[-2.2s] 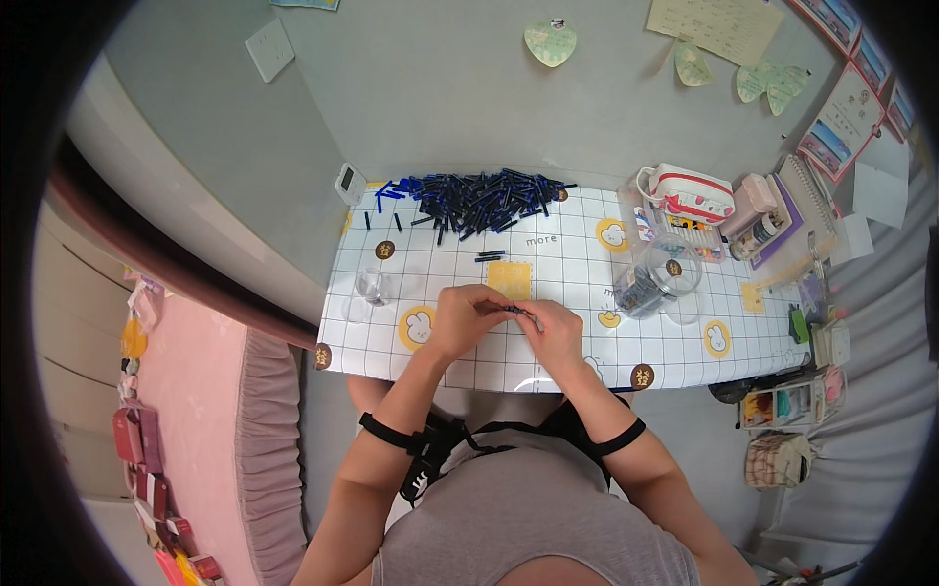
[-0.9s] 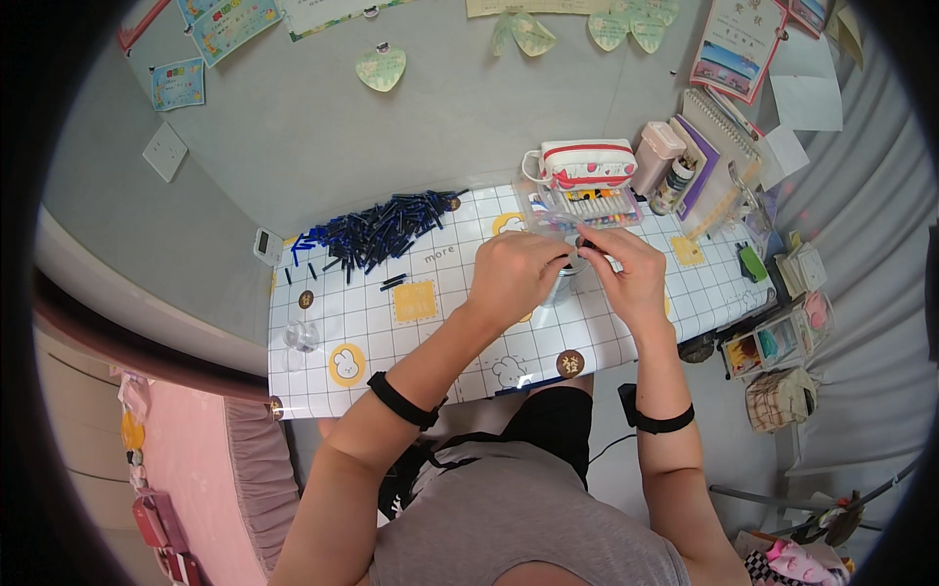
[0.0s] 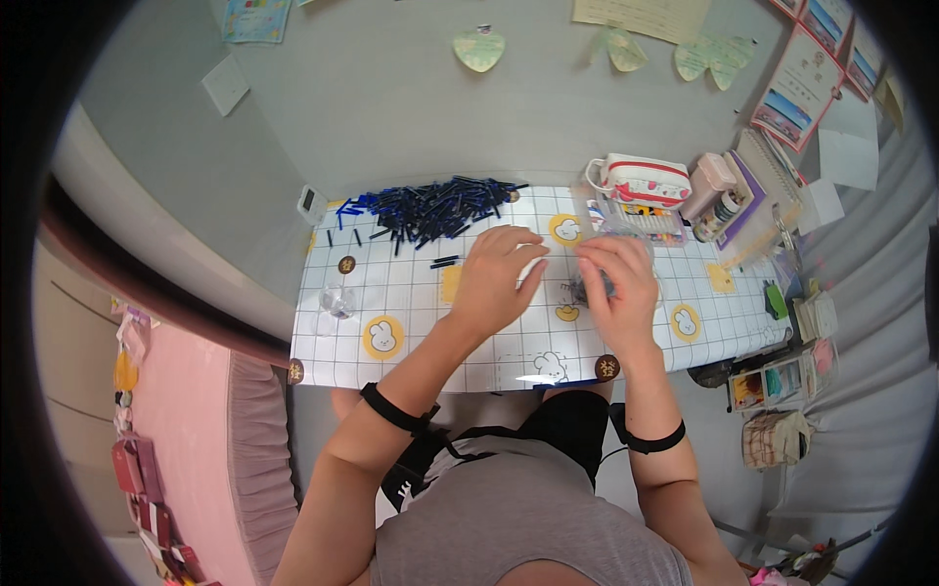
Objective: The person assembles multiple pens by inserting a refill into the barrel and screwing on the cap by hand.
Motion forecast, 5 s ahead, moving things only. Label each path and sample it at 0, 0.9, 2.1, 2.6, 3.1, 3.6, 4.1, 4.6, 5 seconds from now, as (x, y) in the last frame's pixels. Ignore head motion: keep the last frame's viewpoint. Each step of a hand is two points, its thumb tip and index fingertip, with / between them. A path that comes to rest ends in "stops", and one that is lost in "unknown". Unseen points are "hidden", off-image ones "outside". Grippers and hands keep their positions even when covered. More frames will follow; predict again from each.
bunch of dark ink cartridges: (445, 262) (451, 267) (442, 264) (441, 270) (463, 290) (469, 310) stops
bunch of dark ink cartridges: hidden hidden hidden (487, 271) (490, 290) (489, 308) (484, 310) stops
left hand: (539, 266)/(542, 253) (444, 277)/(445, 268) (446, 276)/(441, 264) (442, 275)/(438, 268) (460, 301)/(455, 296) (471, 318)/(466, 308) stops
right hand: (580, 264)/(580, 252) (462, 269)/(458, 261) (460, 238)/(463, 231) (492, 273)/(489, 263) (487, 301)/(490, 291) (484, 314)/(486, 302) (479, 319)/(480, 304) stops

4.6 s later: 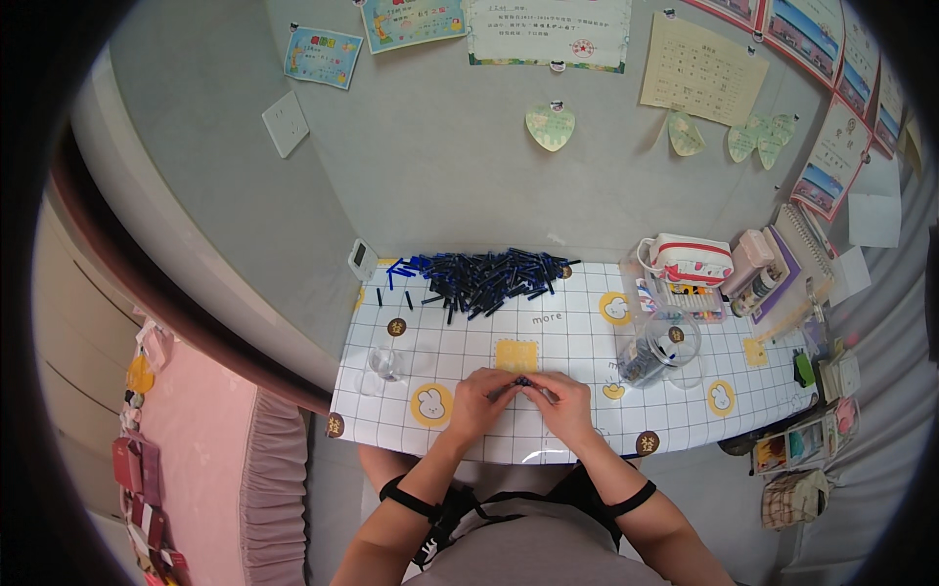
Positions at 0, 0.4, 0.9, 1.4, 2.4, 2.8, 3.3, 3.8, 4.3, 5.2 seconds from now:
bunch of dark ink cartridges: (515, 381) (515, 384) (515, 385) (538, 389) hidden hidden hidden hidden hidden hidden
bunch of dark ink cartridges: (531, 382) (529, 384) (533, 385) (552, 391) hidden hidden hidden hidden hidden hidden
bunch of dark ink cartridges: hidden hidden hidden hidden hidden hidden hidden (491, 323) (516, 362) (512, 374)
left hand: (516, 390)/(516, 377) (516, 390)/(515, 378) (519, 392)/(518, 380) (542, 391)/(545, 379) (664, 349)/(673, 331) (592, 344)/(594, 317) (481, 367)/(472, 340) (476, 365)/(468, 334) (505, 377)/(511, 344) (498, 386)/(498, 374)
right hand: (526, 391)/(527, 374) (526, 391)/(526, 376) (529, 390)/(528, 378) (553, 390)/(556, 378) (679, 348)/(681, 329) (640, 360)/(644, 337) (489, 332)/(489, 300) (491, 357)/(486, 323) (529, 396)/(512, 374) (524, 396)/(527, 370)

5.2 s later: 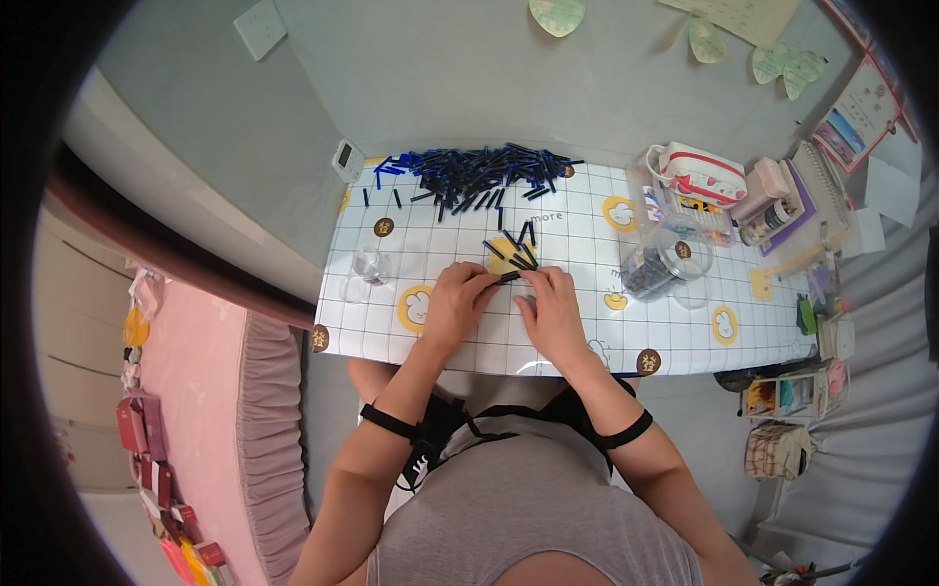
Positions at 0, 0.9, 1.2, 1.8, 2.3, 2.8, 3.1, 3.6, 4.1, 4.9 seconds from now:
bunch of dark ink cartridges: (508, 277) (483, 267) (499, 274) (499, 288) (484, 270) (497, 263) (504, 258) (496, 282) (462, 273) (513, 288)
dark ink cartridge: hidden (524, 297) (547, 293) (531, 268) (546, 263) (551, 256) (554, 252) (524, 256) (503, 280) hidden
left hand: (493, 290)/(493, 277) (476, 272)/(474, 267) (504, 278)/(498, 271) (493, 296)/(491, 283) (482, 277)/(482, 269) (490, 267)/(493, 257) (488, 263)/(493, 260) (494, 284)/(493, 280) (465, 277)/(462, 268) (510, 298)/(509, 287)
right hand: (520, 301)/(524, 273) (536, 301)/(538, 293) (556, 298)/(558, 291) (535, 266)/(536, 261) (545, 248)/(552, 232) (550, 251)/(556, 233) (548, 260)/(556, 241) (526, 275)/(530, 271) (496, 286)/(504, 279) (520, 298)/(525, 286)

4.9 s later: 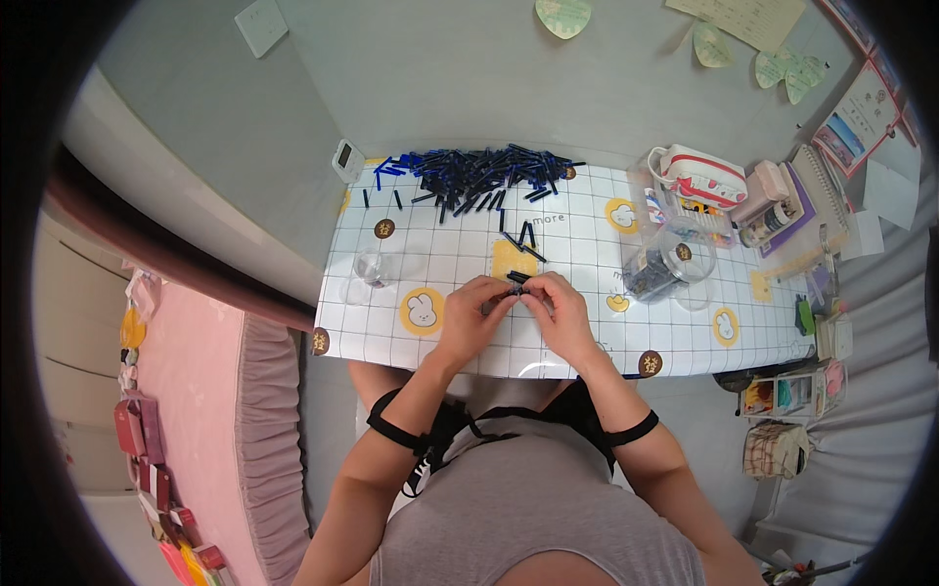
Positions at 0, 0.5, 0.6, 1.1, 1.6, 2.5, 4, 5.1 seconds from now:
bunch of dark ink cartridges: (515, 290) (515, 298) (515, 298) (514, 301) (516, 304) (698, 269) hidden hidden
left hand: (512, 299)/(511, 288) (509, 306)/(513, 291) (509, 306)/(513, 291) (509, 307)/(512, 293) (511, 310)/(513, 297) (693, 275)/(708, 260) (497, 232)/(510, 224) (504, 262)/(511, 253)
right hand: (522, 299)/(527, 288) (521, 305)/(523, 292) (521, 306)/(522, 291) (520, 310)/(519, 292) (520, 310)/(523, 299) (700, 277)/(711, 261) (556, 284)/(556, 265) (537, 284)/(540, 273)

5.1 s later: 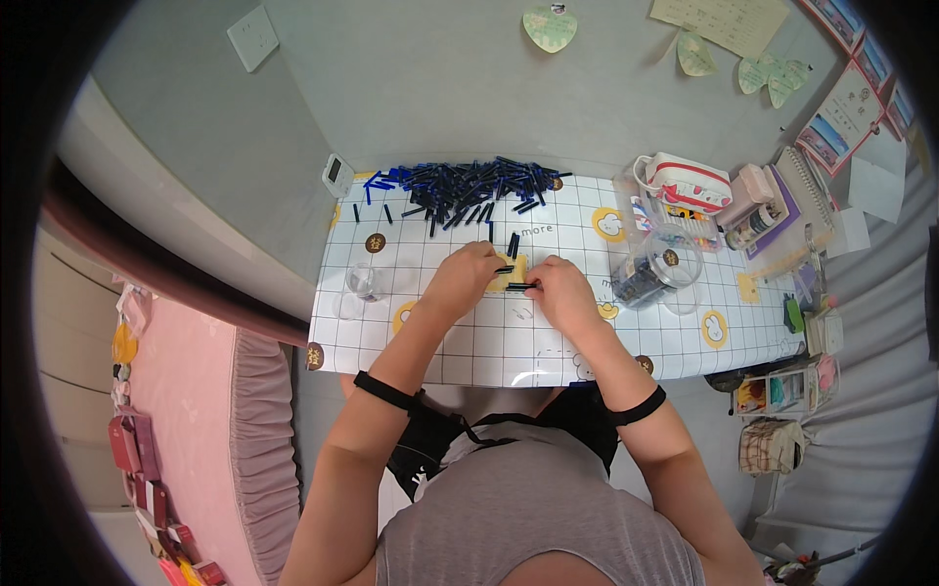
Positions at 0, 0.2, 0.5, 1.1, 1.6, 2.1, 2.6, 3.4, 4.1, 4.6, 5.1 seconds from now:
bunch of dark ink cartridges: (503, 270) (496, 273) (489, 277) (487, 281) (546, 342) (534, 297) (505, 286) (506, 289) (501, 287) (492, 293) (505, 299)
dark ink cartridge: (518, 289) (518, 289) (518, 289) (518, 289) (534, 330) hidden hidden hidden hidden hidden hidden
dark ink cartridge: (522, 284) (536, 280) (526, 262) (529, 247) (506, 239) (517, 217) (531, 282) (537, 290) (531, 293) (517, 289) hidden
left hand: (494, 274)/(500, 265) (488, 281)/(486, 273) (485, 286)/(479, 277) (484, 290)/(477, 285) (539, 347)/(534, 338) (526, 299)/(525, 292) (497, 292)/(491, 289) (496, 297)/(490, 291) (498, 296)/(495, 286) (494, 302)/(489, 291) (499, 310)/(498, 295)
right hand: (527, 294)/(530, 284) (541, 289)/(544, 281) (532, 273)/(536, 265) (538, 255)/(539, 248) (513, 242)/(514, 236) (529, 219)/(529, 214) (542, 289)/(543, 282) (541, 280)/(558, 282) (533, 300)/(536, 293) (518, 301)/(522, 293) (510, 309)/(516, 298)

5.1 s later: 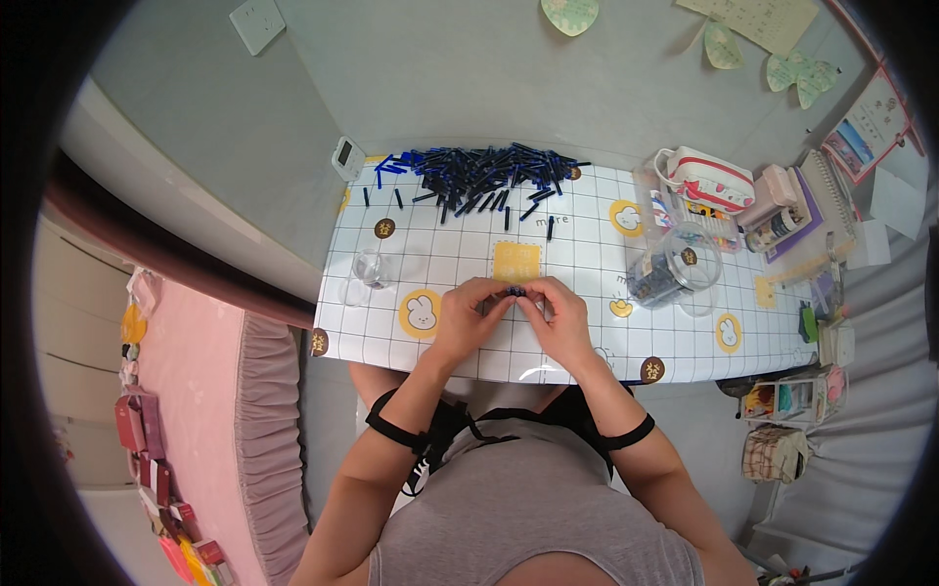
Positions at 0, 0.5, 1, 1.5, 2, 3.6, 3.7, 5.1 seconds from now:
bunch of dark ink cartridges: (515, 292) (515, 292) (517, 294) (518, 294) (518, 295) (699, 257) (699, 258) hidden
left hand: (508, 302)/(508, 286) (508, 303)/(510, 285) (508, 304)/(511, 282) (509, 303)/(512, 285) (509, 302)/(509, 289) (691, 263)/(703, 250) (691, 263)/(703, 251) (484, 246)/(458, 208)
right hand: (520, 302)/(527, 290) (521, 303)/(527, 291) (520, 302)/(523, 285) (521, 302)/(523, 283) (521, 302)/(522, 287) (705, 268)/(714, 251) (704, 268)/(713, 252) (506, 246)/(540, 205)

